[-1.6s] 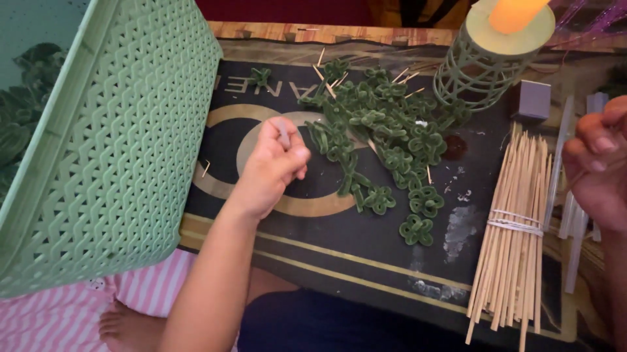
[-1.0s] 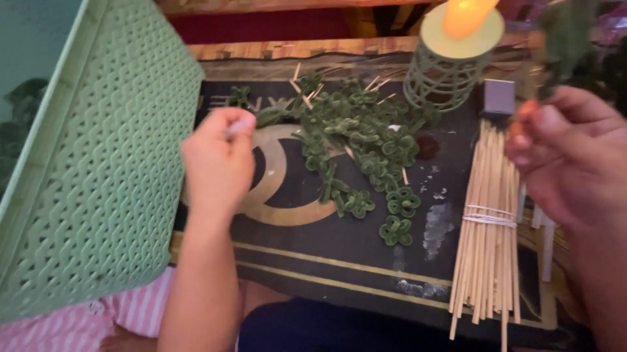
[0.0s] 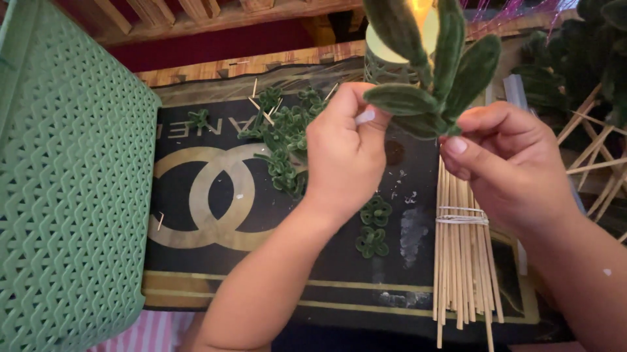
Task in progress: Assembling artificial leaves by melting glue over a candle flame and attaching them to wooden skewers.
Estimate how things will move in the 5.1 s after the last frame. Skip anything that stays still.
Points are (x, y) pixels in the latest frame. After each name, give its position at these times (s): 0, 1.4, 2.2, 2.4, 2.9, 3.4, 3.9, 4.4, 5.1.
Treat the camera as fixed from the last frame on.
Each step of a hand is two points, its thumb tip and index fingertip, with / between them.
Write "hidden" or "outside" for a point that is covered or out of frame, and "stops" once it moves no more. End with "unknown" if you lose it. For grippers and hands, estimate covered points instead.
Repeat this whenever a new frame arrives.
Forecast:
green pipe-cleaner leaf sprig on a skewer: (438, 88) (440, 100) (445, 99) (446, 100) (437, 102) (445, 91) (450, 87) stops
short translucent glue stick: (365, 116) (379, 154) (395, 165) (392, 161) (384, 154) (366, 145) (372, 147) (362, 136) (376, 148)
left hand: (379, 101)/(386, 107) (427, 149)/(424, 136) (439, 151)/(440, 143) (432, 148)/(428, 142) (425, 149)/(422, 144) (425, 143)/(417, 133) (430, 143)/(430, 138) (413, 131)/(406, 113) (411, 128)/(414, 140)
right hand: (453, 148)/(463, 129) (469, 126)/(504, 122) (483, 128)/(503, 112) (478, 129)/(500, 115) (468, 133)/(479, 117) (463, 130)/(475, 115) (470, 117)/(486, 116) (462, 121)/(473, 111) (459, 131)/(470, 127)

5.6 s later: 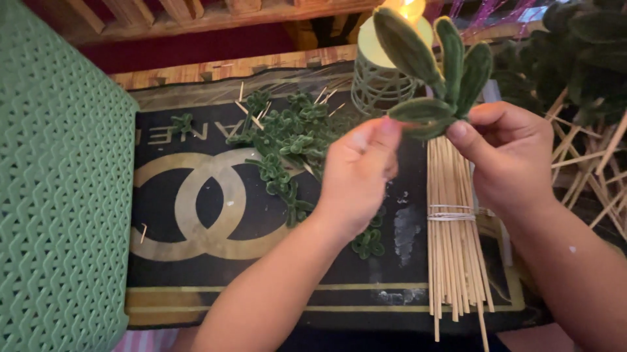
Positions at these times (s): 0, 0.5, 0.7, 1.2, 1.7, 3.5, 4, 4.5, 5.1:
green pipe-cleaner leaf sprig on a skewer: (446, 88) (484, 62) (498, 51) (494, 45) (462, 61) hidden hidden hidden hidden
short translucent glue stick: (360, 143) (292, 129) (284, 125) (299, 129) (328, 135) (298, 127) (484, 260) (287, 115) (154, 91)
long translucent glue stick: hidden hidden hidden hidden hidden (583, 266) (512, 246) (486, 274) (486, 274)
left hand: (392, 123)/(411, 132) (325, 101)/(348, 111) (317, 97)/(338, 108) (329, 103)/(347, 110) (357, 111)/(369, 121) (324, 100)/(339, 111) (495, 263)/(499, 259) (324, 99)/(336, 98) (180, 63)/(193, 66)
right hand: (453, 128)/(464, 124) (461, 114)/(487, 98) (471, 109)/(496, 95) (495, 89)/(483, 96) (481, 106)/(472, 109) unknown

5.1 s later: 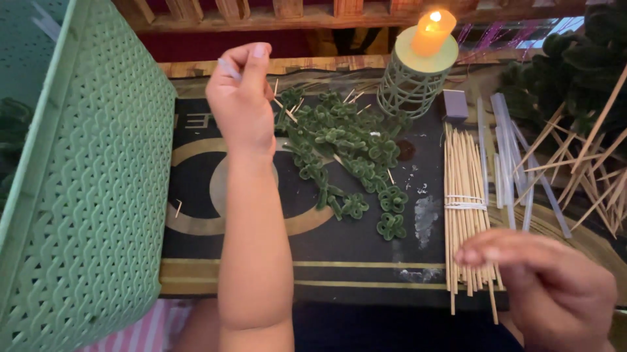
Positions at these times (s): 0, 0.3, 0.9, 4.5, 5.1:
short translucent glue stick: (230, 69) (240, 70) (247, 70) (269, 77) (252, 72)
lit candle on green lattice holder: (417, 66) (417, 66) (421, 56) outside (430, 48)
left hand: (258, 47)/(265, 51) (267, 47)/(274, 56) (271, 47)/(279, 53) (289, 62)/(294, 68) (270, 54)/(278, 58)
right hand: (502, 259)/(481, 251) (434, 125)/(484, 68) (393, 75)/(453, 35) outside (424, 72)/(483, 13)

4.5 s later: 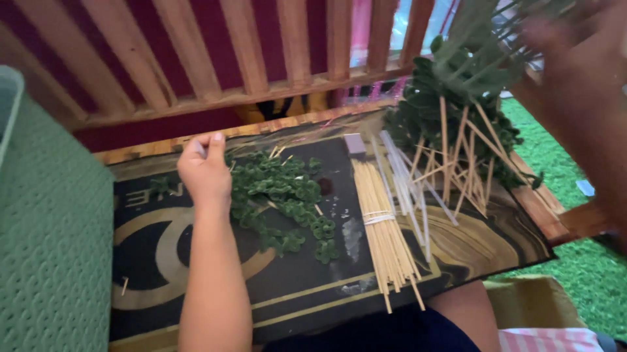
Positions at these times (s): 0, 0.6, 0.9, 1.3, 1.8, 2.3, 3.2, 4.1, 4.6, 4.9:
short translucent glue stick: (200, 149) (184, 147) (184, 149) (197, 148) (241, 150) (268, 160) (404, 308) (269, 159) (273, 135) (295, 95)
lit candle on green lattice holder: (495, 44) (324, 108) (319, 115) stops
wooden skewer: hidden hidden hidden hidden hidden hidden hidden (327, 200) (369, 184) (364, 171)
left hand: (215, 134)/(220, 138) (197, 131)/(204, 133) (196, 131)/(207, 136) (210, 132)/(220, 137) (249, 143)/(255, 150) (275, 150)/(279, 154) (391, 293)/(400, 296) (296, 157)/(301, 155) (271, 137)/(275, 125) (293, 98)/(294, 86)
right hand: (504, 52)/(529, 19) (322, 125)/(345, 83) (317, 132)/(339, 91) (328, 145)/(346, 100) (355, 148)/(351, 151) (358, 159)/(357, 181) (355, 156)/(353, 168) (349, 175)/(338, 196) (355, 152)/(347, 154) (357, 147)/(349, 149)

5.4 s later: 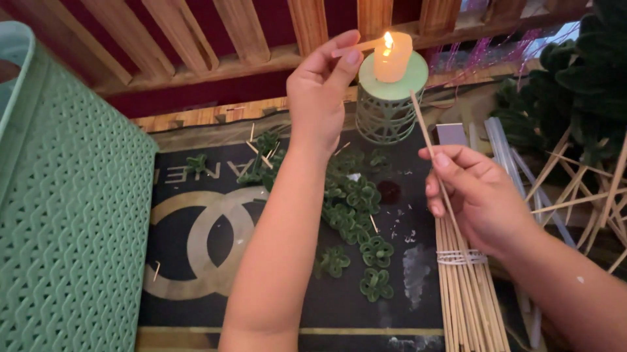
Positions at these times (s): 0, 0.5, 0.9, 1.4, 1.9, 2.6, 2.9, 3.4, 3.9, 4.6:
short translucent glue stick: (361, 47) (366, 46) (366, 48) (368, 48) (368, 48) (369, 47) (368, 47) (368, 47) (368, 48) (357, 73)
left hand: (355, 53)/(355, 38) (359, 52)/(361, 38) (362, 54)/(364, 37) (364, 55)/(365, 36) (363, 54)/(366, 39) (364, 55)/(366, 35) (364, 55)/(365, 35) (364, 54)/(365, 35) (366, 55)/(367, 35) (348, 57)/(354, 61)

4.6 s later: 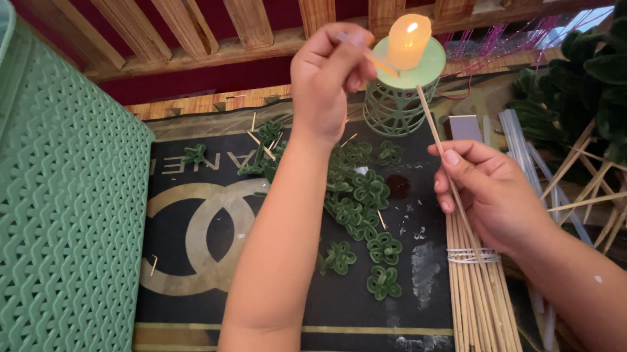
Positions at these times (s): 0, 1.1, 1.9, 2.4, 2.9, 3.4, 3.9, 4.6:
short translucent glue stick: (370, 57) (387, 102) (356, 162) (376, 162) (372, 159) (220, 132) (174, 102) (263, 133)
wooden skewer: (450, 178) (452, 220) (426, 261) (428, 256) (434, 251) (434, 252) (436, 248) (440, 237)
left hand: (362, 38)/(368, 42) (399, 95)/(386, 105) (359, 160)/(364, 146) (366, 167)/(374, 161) (356, 168)/(374, 168) (233, 121)/(231, 121) (181, 111)/(157, 91) (260, 178)/(262, 161)
right hand: (446, 156)/(429, 153) (439, 179)/(419, 175) (413, 238)/(388, 210) (415, 233)/(392, 203) (419, 228)/(394, 199) (426, 239)/(394, 208) (429, 232)/(400, 200) (431, 217)/(402, 182)

